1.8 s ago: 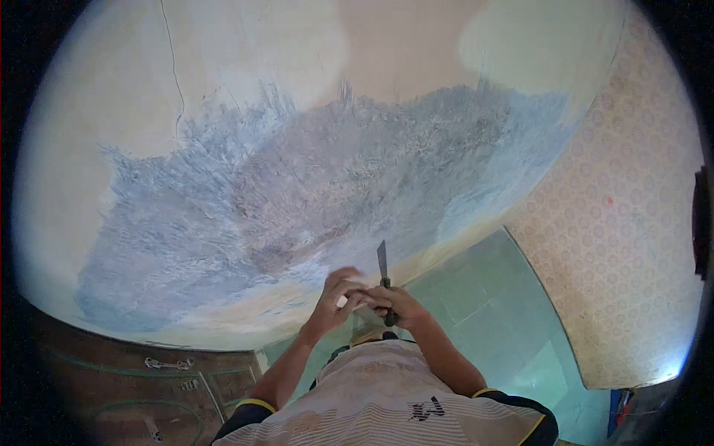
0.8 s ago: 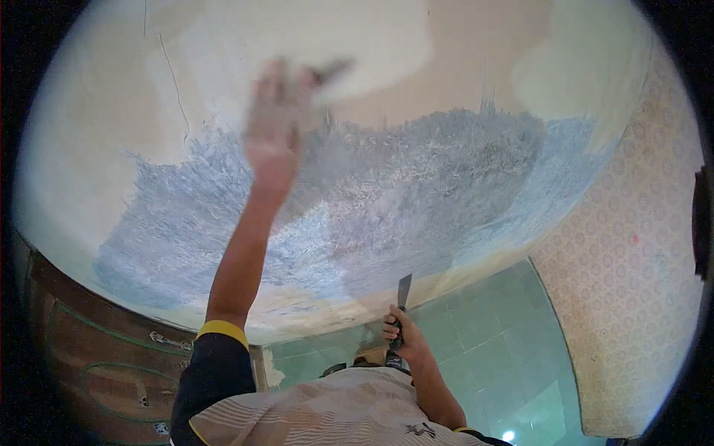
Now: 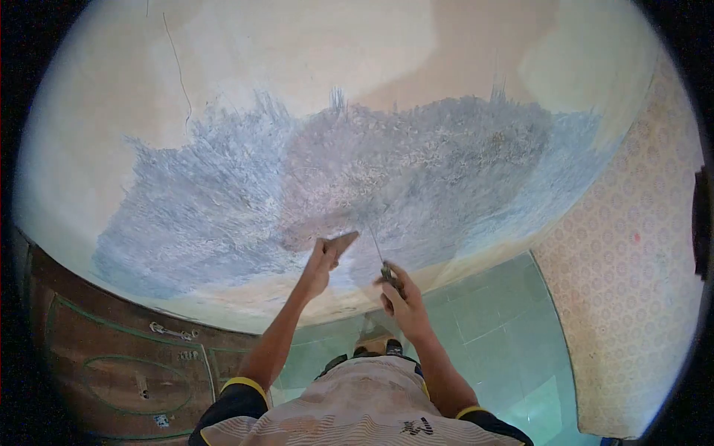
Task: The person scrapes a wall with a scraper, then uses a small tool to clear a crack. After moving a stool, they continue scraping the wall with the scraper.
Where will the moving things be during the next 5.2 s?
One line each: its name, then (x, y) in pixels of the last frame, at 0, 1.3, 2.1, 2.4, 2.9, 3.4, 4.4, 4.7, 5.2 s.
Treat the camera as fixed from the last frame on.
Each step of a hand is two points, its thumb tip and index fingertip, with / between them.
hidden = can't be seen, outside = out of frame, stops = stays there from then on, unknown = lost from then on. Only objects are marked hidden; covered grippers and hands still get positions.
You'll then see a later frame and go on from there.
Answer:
metal scraper with green-black handle: (385, 268) (345, 169) (342, 163) (342, 171) (341, 169) (342, 172) (344, 159) (344, 158) (345, 150)
folded brown sandpaper: (340, 244) (327, 200) (326, 197) (324, 206) (324, 206) (326, 205) (333, 195) (332, 196) (335, 190)
left hand: (338, 250)/(334, 249) (330, 171)/(355, 143) (334, 170)/(353, 142) (335, 174)/(352, 148) (338, 172)/(353, 145) (340, 171)/(353, 147) (342, 163)/(357, 139) (343, 162)/(357, 138) (344, 155)/(357, 129)
right hand: (386, 285)/(386, 263) (349, 196)/(359, 172) (348, 196)/(356, 165) (344, 203)/(353, 169) (346, 202)/(355, 169) (347, 201)/(356, 170) (351, 192)/(359, 160) (352, 190)/(358, 159) (356, 185)/(361, 152)

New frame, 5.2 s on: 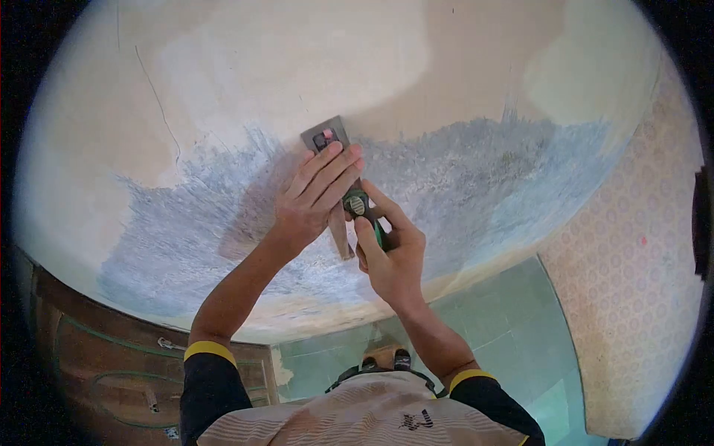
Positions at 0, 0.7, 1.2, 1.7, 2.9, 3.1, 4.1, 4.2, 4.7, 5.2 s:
metal scraper with green-black handle: (348, 187) (350, 198) (351, 197) (351, 199) (346, 197) (348, 196) (365, 251) (364, 244) (365, 168) (375, 168)
folded brown sandpaper: (338, 230) (341, 237) (337, 242) (330, 239) (331, 231) (333, 224) (357, 274) (355, 274) (359, 197) (370, 206)
left hand: (347, 191)/(360, 164) (347, 198)/(360, 170) (347, 203)/(362, 175) (353, 214)/(364, 174) (353, 213)/(361, 174) (350, 206)/(361, 172) (367, 257)/(376, 232) (367, 256)/(375, 229) (374, 186)/(383, 150) (385, 188)/(392, 150)
right hand: (360, 227)/(365, 189) (356, 229)/(363, 191) (354, 235)/(363, 196) (355, 234)/(361, 195) (352, 229)/(361, 195) (355, 232)/(363, 197) (369, 272)/(373, 246) (369, 272)/(375, 244) (368, 204)/(375, 175) (381, 205)/(385, 177)

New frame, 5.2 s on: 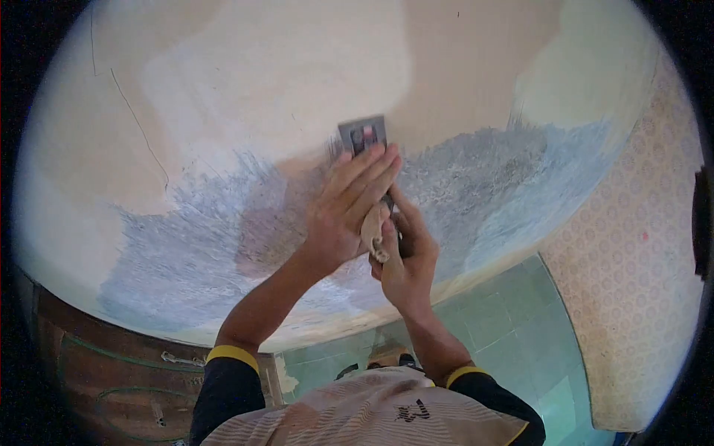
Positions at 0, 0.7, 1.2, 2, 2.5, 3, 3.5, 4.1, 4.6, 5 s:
metal scraper with green-black handle: (377, 187) (372, 182) (366, 235) (340, 211) (342, 238) (325, 233) (334, 233) (332, 226) (383, 348) (394, 355)
folded brown sandpaper: (374, 229) (360, 226) (345, 278) (322, 249) (316, 274) (303, 265) (297, 269) (300, 254) (349, 330) (328, 341)
left hand: (389, 209)/(396, 168) (377, 198)/(389, 157) (369, 250)/(378, 202) (338, 232)/(354, 197) (339, 247)/(356, 209) (329, 237)/(342, 202) (325, 233)/(349, 201) (330, 231)/(350, 203) (362, 332)/(371, 333) (335, 341)/(342, 347)
right hand: (385, 227)/(388, 196) (381, 227)/(384, 187) (374, 266)/(380, 221) (343, 247)/(351, 206) (347, 275)/(354, 226) (335, 264)/(340, 219) (340, 264)/(346, 216) (341, 258)/(347, 215) (379, 354)/(387, 343) (389, 367)/(402, 366)

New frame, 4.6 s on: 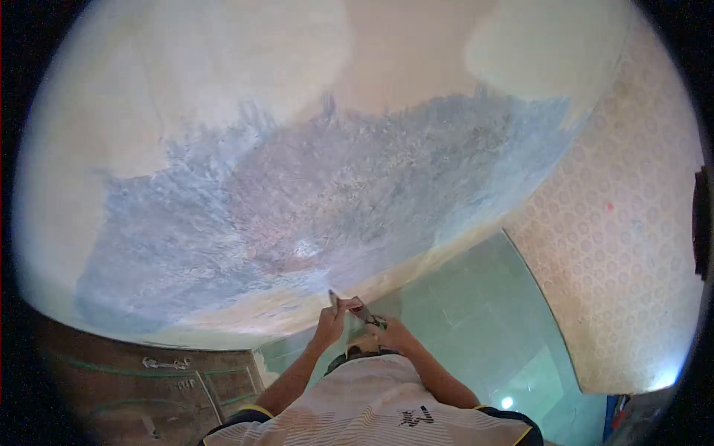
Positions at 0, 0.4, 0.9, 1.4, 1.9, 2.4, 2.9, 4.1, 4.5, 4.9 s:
metal scraper with green-black handle: (369, 318) (380, 325) (377, 330) (428, 326) (428, 322) (428, 337) (416, 368) (434, 393) (475, 372) (474, 384)
folded brown sandpaper: (334, 302) (312, 319) (307, 308) (348, 312) (366, 360) (388, 372) (379, 397) (410, 404) (451, 386) (466, 387)
left hand: (348, 302)/(355, 303) (319, 318)/(326, 324) (312, 310)/(313, 315) (354, 312)/(355, 315) (373, 359)/(376, 361) (394, 373)/(389, 373) (385, 398)/(380, 398) (417, 406)/(415, 404) (461, 390)/(455, 385) (471, 389)/(463, 390)
right hand: (367, 324)/(372, 313) (378, 337)/(390, 335) (377, 340)/(388, 338) (427, 332)/(431, 330) (430, 331)/(430, 329) (430, 346)/(433, 346) (418, 375)/(423, 376) (439, 398)/(443, 396) (472, 372)/(474, 377) (470, 386)/(474, 391)

